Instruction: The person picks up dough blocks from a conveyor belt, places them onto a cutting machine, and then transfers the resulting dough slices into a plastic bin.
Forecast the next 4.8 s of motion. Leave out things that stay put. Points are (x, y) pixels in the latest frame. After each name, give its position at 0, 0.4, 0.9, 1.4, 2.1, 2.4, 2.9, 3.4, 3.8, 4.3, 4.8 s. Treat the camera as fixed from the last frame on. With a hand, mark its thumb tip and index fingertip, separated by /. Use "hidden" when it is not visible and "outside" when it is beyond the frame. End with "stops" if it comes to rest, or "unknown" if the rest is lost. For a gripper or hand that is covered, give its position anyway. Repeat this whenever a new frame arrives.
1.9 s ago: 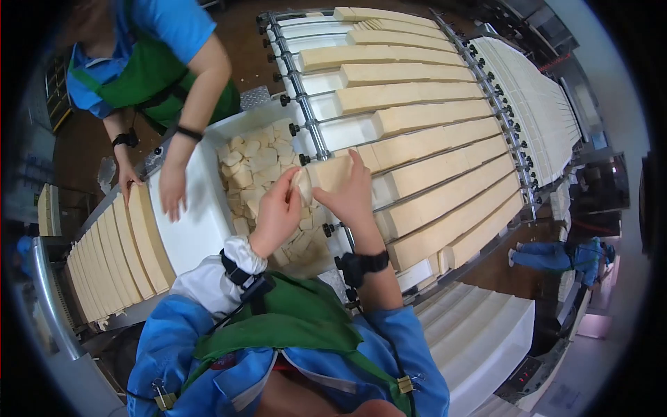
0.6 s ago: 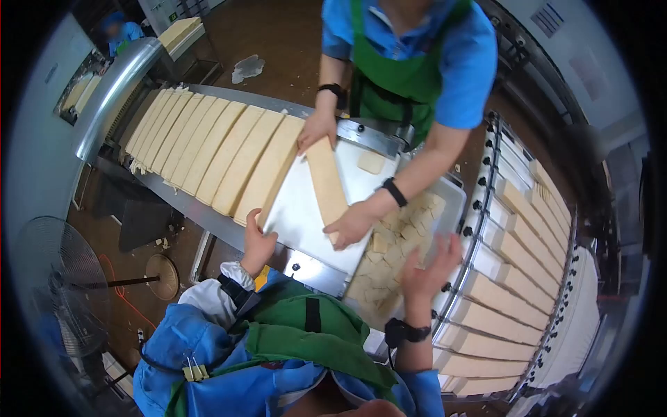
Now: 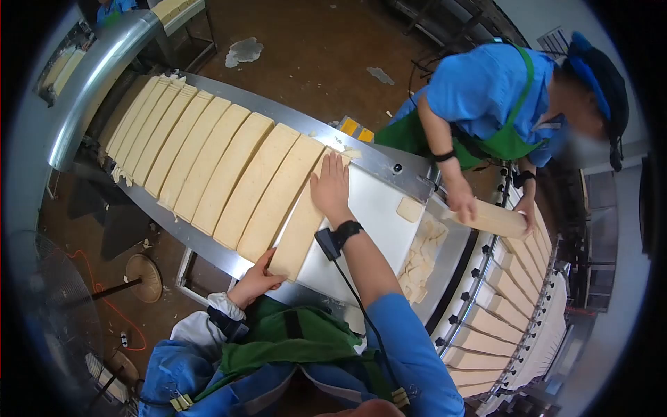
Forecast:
long dough block: (304, 220) (309, 219) (357, 267) (441, 364) (430, 404) (436, 406) (445, 407) (453, 407) (461, 409) (469, 392) (472, 385)
thin dough slice: hidden hidden hidden hidden hidden hidden hidden (421, 402) (425, 402) (441, 364) hidden
left hand: (286, 277)/(277, 250) (297, 276)/(290, 250) (310, 285)/(314, 248) (404, 360)/(427, 335) outside/(424, 409) outside/(425, 406) (424, 410)/(428, 393) (418, 401)/(425, 390) (425, 399)/(436, 392) (443, 364)/(451, 348) (427, 324)/(432, 309)
right hand: (313, 174)/(329, 154) (319, 171)/(337, 154) (380, 281)/(404, 250) (443, 375)/(463, 367) (448, 385)/(447, 390) (455, 387)/(452, 394) (456, 401)/(461, 405) (424, 409)/(430, 407) (437, 406)/(448, 401) (441, 379)/(464, 380) (436, 394)/(431, 397)

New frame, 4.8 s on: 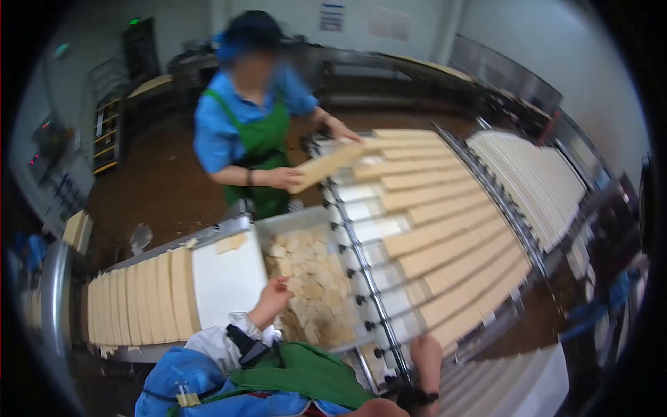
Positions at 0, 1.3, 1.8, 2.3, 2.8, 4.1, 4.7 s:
long dough block: (183, 294) (176, 285) (175, 289) (207, 286) (247, 285) (390, 221) (401, 220)
short dough chunk: hidden hidden hidden hidden hidden (354, 224) (386, 243)
left hand: (291, 293)/(287, 280) (213, 329)/(201, 321) (195, 333)/(190, 320) (212, 329)/(200, 313) (230, 319)/(217, 303) (340, 231)/(336, 221) (300, 264)/(294, 253)
right hand: (413, 338)/(418, 345) (233, 290)/(232, 280) (177, 269)/(179, 251) (212, 255)/(222, 236) (275, 276)/(266, 261) (351, 229)/(364, 220) (377, 250)/(394, 234)

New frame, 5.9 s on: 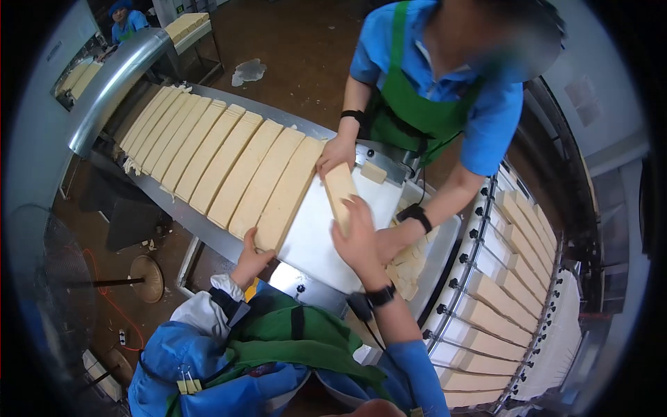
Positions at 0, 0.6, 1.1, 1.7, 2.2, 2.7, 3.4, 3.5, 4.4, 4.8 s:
long dough block: (289, 194) (290, 206) (322, 221) (363, 259) (431, 357) (438, 358) (457, 364) (465, 366) (471, 364) (471, 364)
short dough chunk: hidden hidden hidden hidden hidden hidden hidden (440, 357) (443, 375) (450, 382)
left hand: (274, 251)/(254, 227) (270, 254)/(262, 226) (291, 255)/(283, 217) (325, 260)/(330, 234) (408, 370)/(420, 346) (426, 369)/(437, 350) (435, 357)/(440, 336) (431, 354)/(439, 334) (390, 300)/(401, 279) (401, 310)/(411, 291)
right hand: (336, 223)/(347, 199) (295, 155)/(309, 140) (349, 184)/(375, 181) (396, 280)/(410, 259) (447, 370)/(465, 351) (467, 348)/(466, 358) (445, 366)/(449, 369) (442, 365)/(445, 368) (436, 386)/(461, 371) (438, 381)/(461, 381)

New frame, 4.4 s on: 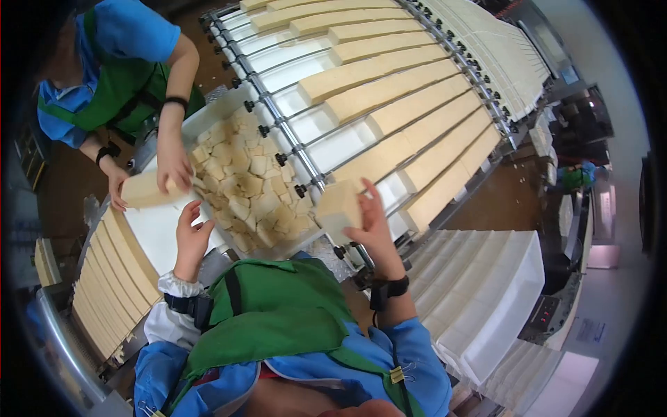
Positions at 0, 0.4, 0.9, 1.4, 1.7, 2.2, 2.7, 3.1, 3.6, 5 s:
long dough block: (129, 253) (129, 253) (129, 253) (143, 243) (148, 249) (141, 248) (168, 227) (216, 200) (315, 151) (353, 96)
short dough chunk: (339, 210) (398, 188) hidden hidden hidden hidden hidden hidden hidden hidden
left hand: (211, 222)/(199, 200) (222, 218)/(212, 196) (190, 235)/(177, 220) (172, 295)/(154, 287) (167, 295)/(153, 283) (157, 290)/(150, 275) (172, 271)/(153, 251) (193, 241)/(178, 218) (287, 184)/(262, 149) (199, 214)/(184, 184)
right hand: (344, 229)/(361, 180) (384, 201)/(408, 174) (382, 194)/(409, 167) (140, 234)/(128, 217) (115, 234)/(108, 212) (115, 221)/(112, 203) (178, 207)/(170, 171) (254, 184)/(245, 158) (351, 128)/(365, 109) (313, 123)/(336, 92)

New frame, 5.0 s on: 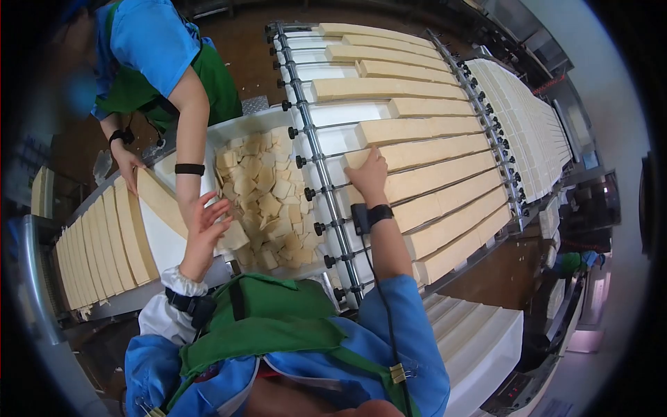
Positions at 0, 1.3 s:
long dough block: (394, 157) (240, 205)
long dough block: (132, 231) (155, 231)
left hand: (224, 224)/(216, 191) (151, 283)/(144, 268)
right hand: (348, 169)/(377, 145) (120, 205)/(121, 182)

